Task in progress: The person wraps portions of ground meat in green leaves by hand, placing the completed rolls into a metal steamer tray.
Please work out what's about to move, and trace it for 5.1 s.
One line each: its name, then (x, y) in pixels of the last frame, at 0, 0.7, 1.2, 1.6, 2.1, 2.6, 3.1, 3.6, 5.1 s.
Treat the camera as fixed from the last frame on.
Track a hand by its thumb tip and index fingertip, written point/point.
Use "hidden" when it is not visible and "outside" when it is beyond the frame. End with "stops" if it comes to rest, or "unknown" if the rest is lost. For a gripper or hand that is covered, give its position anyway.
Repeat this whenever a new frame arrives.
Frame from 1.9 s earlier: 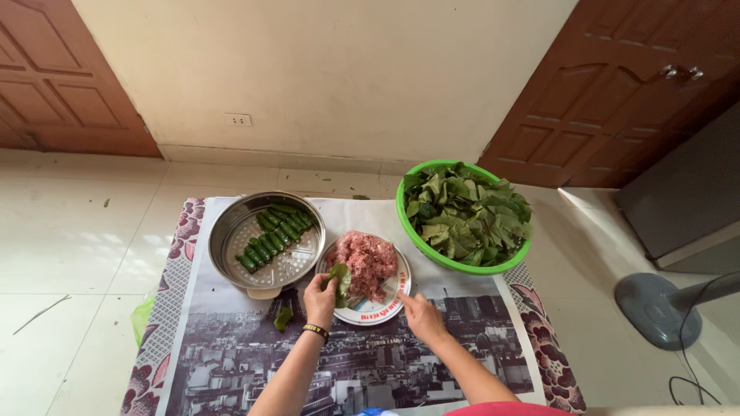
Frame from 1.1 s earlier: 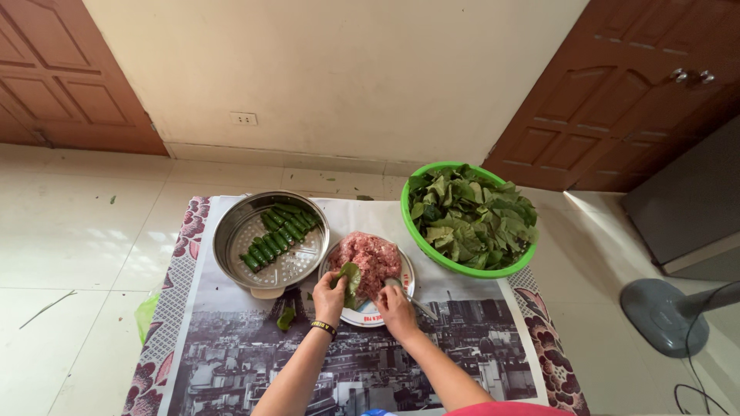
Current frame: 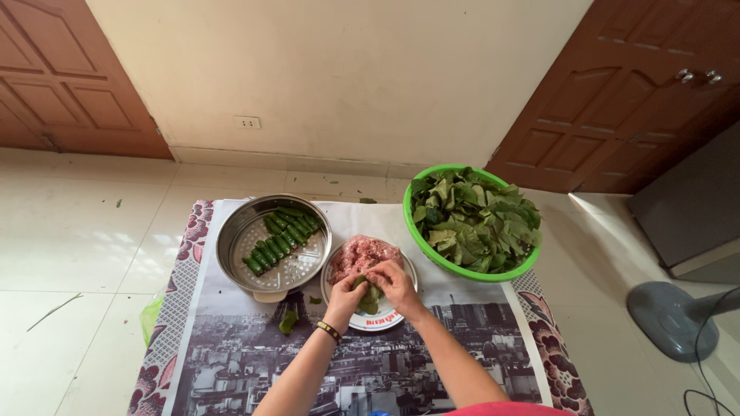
right hand: (371, 276)/(370, 272) (376, 275)/(374, 271) (371, 282)/(371, 267) (371, 289)/(368, 267) (381, 286)/(380, 275) (379, 288)/(379, 282) (378, 287)/(380, 275) (373, 287)/(371, 272) (382, 276)/(379, 266)

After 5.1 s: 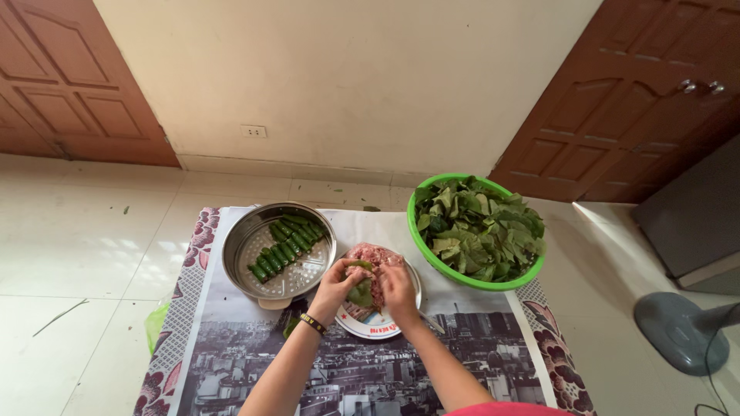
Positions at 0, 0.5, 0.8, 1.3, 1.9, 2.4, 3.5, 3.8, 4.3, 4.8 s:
green wrapping leaf: (361, 288) (369, 298) (372, 298) (373, 299) (373, 302) (370, 289) (378, 269) (382, 266) (383, 268) (378, 266)
left hand: (359, 272)/(362, 266) (368, 281)/(370, 273) (371, 283)/(375, 274) (371, 278)/(382, 279) (375, 284)/(379, 277) (372, 280)/(376, 269) (376, 285)/(376, 266) (380, 276)/(376, 269) (378, 278)/(369, 277) (374, 273)/(367, 274)
right hand: (383, 276)/(380, 266) (379, 286)/(375, 271) (378, 289)/(376, 273) (376, 292)/(375, 271) (378, 293)/(373, 274) (381, 299)/(384, 273) (389, 277)/(384, 272) (390, 274)/(384, 274) (387, 276)/(381, 272) (383, 273)/(378, 273)

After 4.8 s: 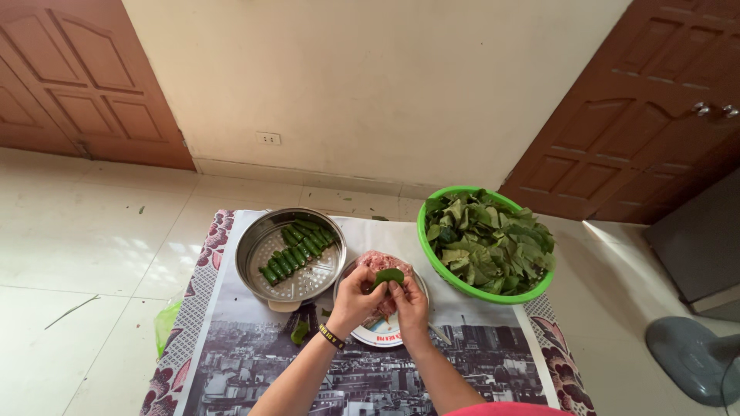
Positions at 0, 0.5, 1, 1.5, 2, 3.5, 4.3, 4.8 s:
green wrapping leaf: (388, 276) (388, 277) (387, 279) (366, 269) (271, 274) hidden (271, 266) (261, 277)
left hand: (385, 283)/(378, 284) (386, 285)/(381, 278) (378, 278)/(380, 268) (360, 270)/(366, 276) (274, 260)/(268, 260) (256, 262)/(254, 265) (296, 262)/(273, 249) (359, 244)/(351, 229)
right hand: (393, 284)/(389, 283) (395, 283)/(392, 279) (388, 288)/(393, 283) (370, 295)/(367, 282) (357, 297)/(350, 281) (372, 315)/(366, 301) (410, 288)/(405, 276) (511, 243)/(514, 240)

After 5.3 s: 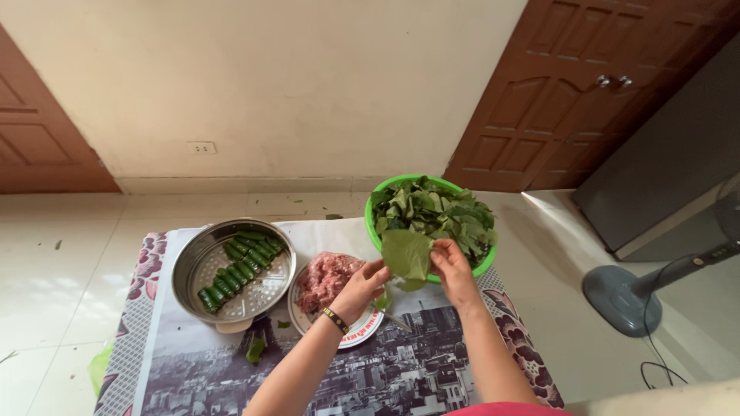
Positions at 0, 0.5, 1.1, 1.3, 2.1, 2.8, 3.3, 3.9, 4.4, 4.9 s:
large green leaf: (406, 254) (340, 307) (315, 313) (308, 313) (270, 309) (206, 366) stops
torn green leaf half: hidden hidden hidden hidden (337, 300) (311, 309) (300, 316) (307, 310) (310, 301) (310, 292)
left hand: (387, 269)/(386, 260) (349, 281)/(355, 274) (336, 287)/(335, 279) (332, 282)/(333, 276) (293, 293)/(294, 290) (308, 305)/(315, 299) (294, 289)/(302, 300) (303, 306)/(308, 301) (304, 310)/(303, 300) (306, 305)/(305, 293)
right hand: (434, 252)/(432, 245) (367, 290)/(369, 270) (343, 289)/(343, 283) (338, 287)/(338, 282) (340, 292)/(336, 286) (316, 294)/(314, 288) (308, 305)/(300, 295) (312, 291)/(312, 293) (320, 285)/(318, 284) (321, 287)/(314, 283)

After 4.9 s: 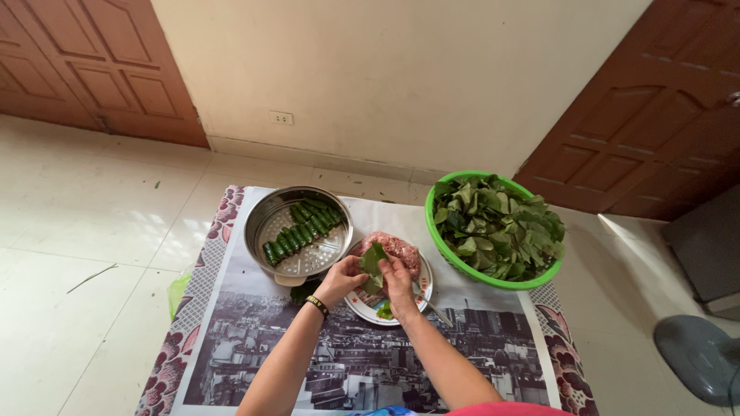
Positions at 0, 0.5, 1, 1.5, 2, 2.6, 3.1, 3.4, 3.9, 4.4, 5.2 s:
large green leaf: (303, 291) (303, 291) (312, 289) (351, 273) (382, 275) (410, 256) (441, 231) (463, 198) (471, 206) (449, 240) (428, 219)
torn green leaf half: (372, 265) (463, 222) hidden hidden hidden hidden hidden hidden hidden hidden hidden
left hand: (367, 276)/(366, 265) (326, 271)/(327, 270) (303, 290)/(287, 293) (355, 301)/(352, 296) (373, 277)/(376, 275) (391, 266)/(395, 262) (408, 253)/(415, 235) (450, 243)/(439, 237) (447, 244)/(443, 243) (428, 236)/(433, 240) (408, 245)/(402, 226)
right hand: (384, 262)/(378, 257) (462, 223)/(482, 210) (402, 252)/(401, 245) (376, 285)/(362, 294) (391, 283)/(387, 282) (466, 232)/(471, 232) (468, 229)/(465, 233) (452, 237)/(450, 238) (447, 234)/(446, 236) (480, 228)/(502, 219) (424, 240)/(425, 240)

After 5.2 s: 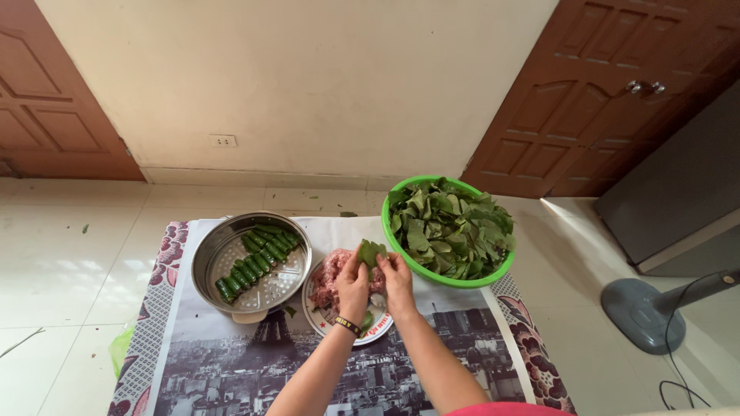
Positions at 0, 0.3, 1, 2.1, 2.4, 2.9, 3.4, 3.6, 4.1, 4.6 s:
large green leaf: (370, 253) (366, 251) (353, 265) (322, 281) (322, 284) (326, 290) (341, 298) (341, 300) (337, 298) (328, 294)
small portion of ground meat: hidden hidden hidden hidden (358, 292) (357, 277) (338, 270) (337, 274) (337, 275) (326, 275)
left hand: (365, 264)/(357, 245) (364, 262)/(365, 253) (349, 266)/(349, 260) (312, 272)/(313, 271) (312, 273)/(313, 274) (318, 277)/(317, 277) (336, 282)/(339, 272) (334, 283)/(339, 271) (336, 277)/(337, 272) (325, 273)/(326, 271)
right hand: (381, 256)/(382, 256) (375, 262)/(373, 262) (361, 266)/(359, 265) (355, 305)/(358, 303) (362, 287)/(357, 284) (355, 277)/(355, 273) (342, 280)/(340, 266) (341, 283)/(336, 265) (343, 281)/(343, 271) (354, 270)/(350, 261)

